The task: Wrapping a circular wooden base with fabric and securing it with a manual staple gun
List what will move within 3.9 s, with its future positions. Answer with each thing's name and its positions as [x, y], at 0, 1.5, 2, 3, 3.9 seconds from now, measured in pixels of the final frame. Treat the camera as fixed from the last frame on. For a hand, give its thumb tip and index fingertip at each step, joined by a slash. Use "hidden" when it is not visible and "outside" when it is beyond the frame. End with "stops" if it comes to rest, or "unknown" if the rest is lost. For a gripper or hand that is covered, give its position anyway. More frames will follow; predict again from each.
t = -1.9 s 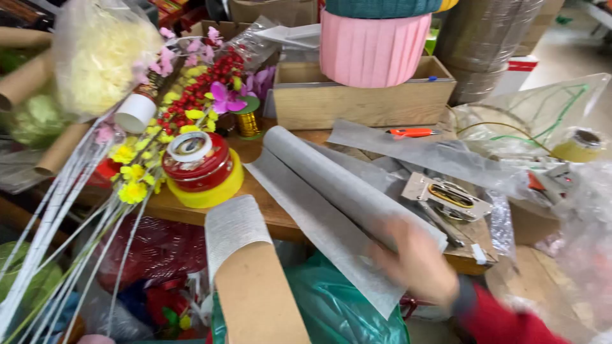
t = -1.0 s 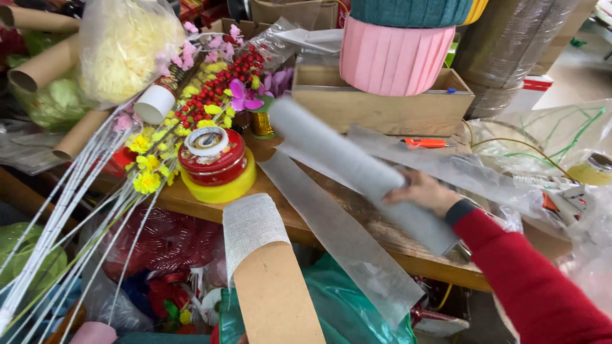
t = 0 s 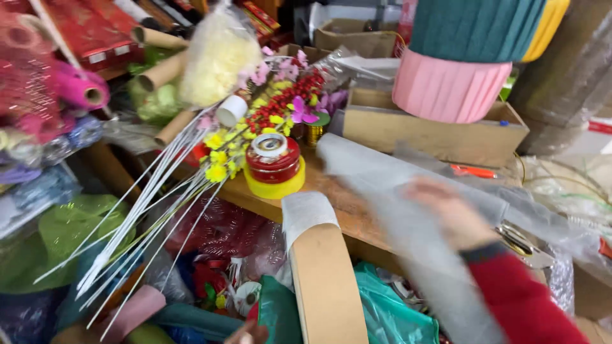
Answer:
tapered gray mesh strip: [430, 253] [314, 328] [321, 308] [313, 297] [315, 293]
round wooden base: [323, 277] [323, 277] [323, 277] [309, 285] [318, 285]
right hand: [432, 217]/[401, 196] [340, 299]/[342, 248] [342, 285]/[334, 247] [336, 295]/[334, 263] [326, 271]/[324, 234]

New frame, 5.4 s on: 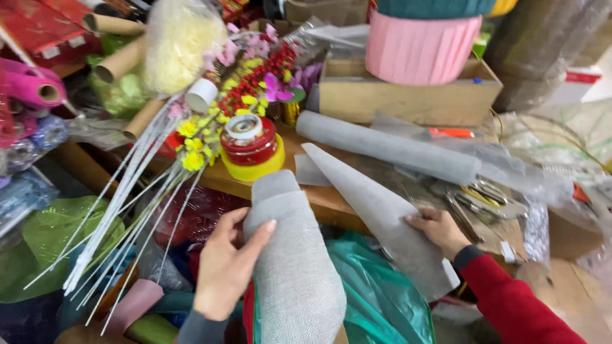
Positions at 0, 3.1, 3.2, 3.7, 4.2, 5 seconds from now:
tapered gray mesh strip: [296, 268] hidden [306, 143] [325, 243] [372, 129] [362, 183]
wide gray mesh strip: [382, 215] [399, 225] [397, 220] [421, 192] [609, 79] [297, 317]
round wooden base: [292, 263] [283, 299] stops
right hand: [407, 219]/[412, 223] [418, 170]/[423, 167] [391, 206]/[408, 198] [414, 192]/[417, 170] [580, 105]/[599, 50] [314, 260]/[314, 221]

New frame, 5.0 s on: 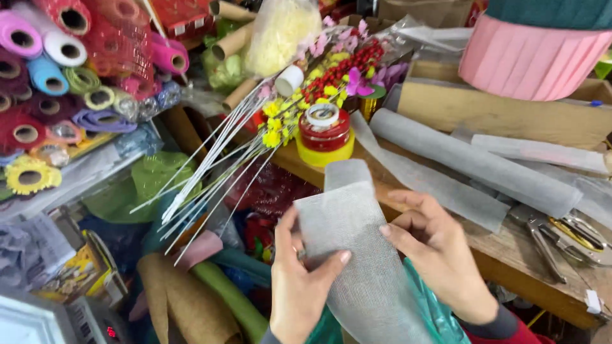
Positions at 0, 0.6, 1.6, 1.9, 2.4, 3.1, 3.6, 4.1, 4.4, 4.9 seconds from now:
wide gray mesh strip: [363, 272] [363, 265] [362, 245] [374, 237] [372, 228] [332, 246] [333, 235] [355, 228] [355, 227] [367, 233]
round wooden base: [359, 244] [359, 244] [359, 244] [359, 244] [359, 244] [359, 244] [359, 244] [376, 234] [359, 212] [356, 210]
left hand: [348, 257]/[299, 208] [339, 249]/[324, 221] [331, 228]/[325, 209] [330, 203]/[332, 190] [350, 263]/[300, 208] [301, 258]/[292, 219] [316, 210]/[327, 190] [340, 211]/[349, 185] [339, 213]/[349, 194] [347, 250]/[357, 232]
right hand: [384, 233]/[390, 199] [389, 240]/[381, 222] [398, 224]/[393, 207] [393, 198]/[383, 177] [396, 236]/[388, 219] [386, 209]/[362, 184] [371, 166]/[358, 161] [371, 205]/[366, 190] [378, 217]/[370, 203] [401, 248]/[381, 236]

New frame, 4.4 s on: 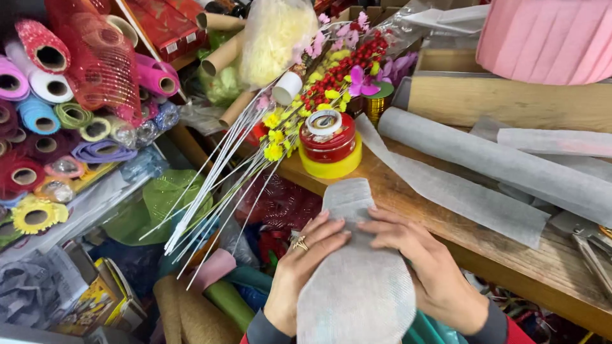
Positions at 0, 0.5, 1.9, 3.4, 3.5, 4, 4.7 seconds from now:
wide gray mesh strip: [354, 282] [368, 294] [340, 297] [355, 294] [353, 295] [357, 289] [361, 299]
round wooden base: [356, 268] [349, 263] [329, 275] [344, 277] [343, 277] [347, 277] [350, 283]
left hand: [334, 262]/[347, 235] [343, 317]/[356, 289] [303, 268]/[309, 251] [310, 266]/[318, 243] [307, 269]/[311, 244] [300, 250]/[312, 230] [300, 252]/[312, 239]
right hand: [381, 267]/[372, 247] [411, 323]/[387, 294] [386, 291]/[369, 283] [393, 279]/[384, 276] [395, 277]/[385, 271] [394, 275]/[387, 272] [417, 251]/[401, 231]

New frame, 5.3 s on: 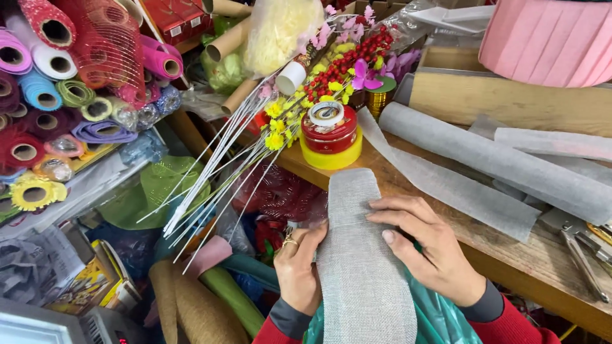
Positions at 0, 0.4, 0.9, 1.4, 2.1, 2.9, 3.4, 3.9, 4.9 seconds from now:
wide gray mesh strip: [365, 282] [369, 282] [369, 271] [352, 283] [367, 279] [381, 257] [374, 262] [372, 269] [372, 271]
round wooden base: [361, 263] [366, 263] [367, 262] [382, 269] [363, 258] [350, 268] [345, 268] [346, 267] [358, 258]
left hand: [321, 239]/[327, 225] [321, 258]/[333, 230] [385, 257]/[320, 235] [369, 248]/[313, 242] [314, 237]/[336, 238] [307, 258]/[340, 246] [324, 268]/[319, 233] [325, 247]/[327, 236] [328, 250]/[331, 237]
right hand: [386, 233]/[368, 220] [395, 236]/[375, 222] [398, 233]/[373, 199] [396, 230]/[364, 194] [403, 232]/[391, 224] [423, 224]/[426, 221] [411, 233]/[416, 228] [409, 238]/[410, 233] [409, 239]/[401, 242]

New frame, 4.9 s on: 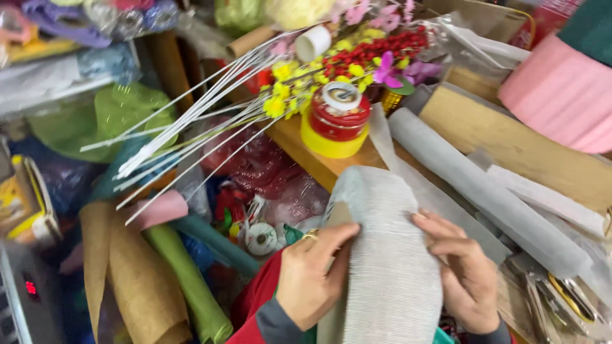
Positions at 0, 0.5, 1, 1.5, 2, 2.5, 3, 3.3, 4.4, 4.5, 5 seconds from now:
wide gray mesh strip: [392, 282] [369, 284] [328, 288] [306, 292] [195, 235] [252, 203] [258, 272] [254, 298] [266, 330] [249, 316] [246, 311]
round wooden base: [378, 263] [370, 264] [361, 270] [351, 270] [285, 250] [325, 249] [370, 268] [369, 281] [376, 298] [365, 288] [368, 283]
metal staple gun: [569, 301] [569, 301] hidden hidden hidden [589, 307] [510, 310] [421, 275] [404, 268] [401, 272] [397, 277]
left hand: [346, 246]/[356, 232] [327, 235]/[330, 230] [355, 239]/[295, 225] [333, 234]/[282, 215] [203, 225]/[194, 189] [259, 227]/[266, 171] [326, 245]/[308, 183] [328, 255]/[306, 200] [347, 273]/[317, 207] [333, 254]/[308, 198] [325, 240]/[296, 188]
right hand: [437, 255]/[431, 256] [419, 250]/[408, 250] [390, 244]/[375, 225] [373, 247]/[359, 211] [498, 309]/[493, 284] [556, 314]/[579, 314] [500, 322]/[500, 273] [407, 311]/[395, 253] [372, 289]/[407, 288] [380, 301]/[409, 303] [379, 301]/[399, 303]

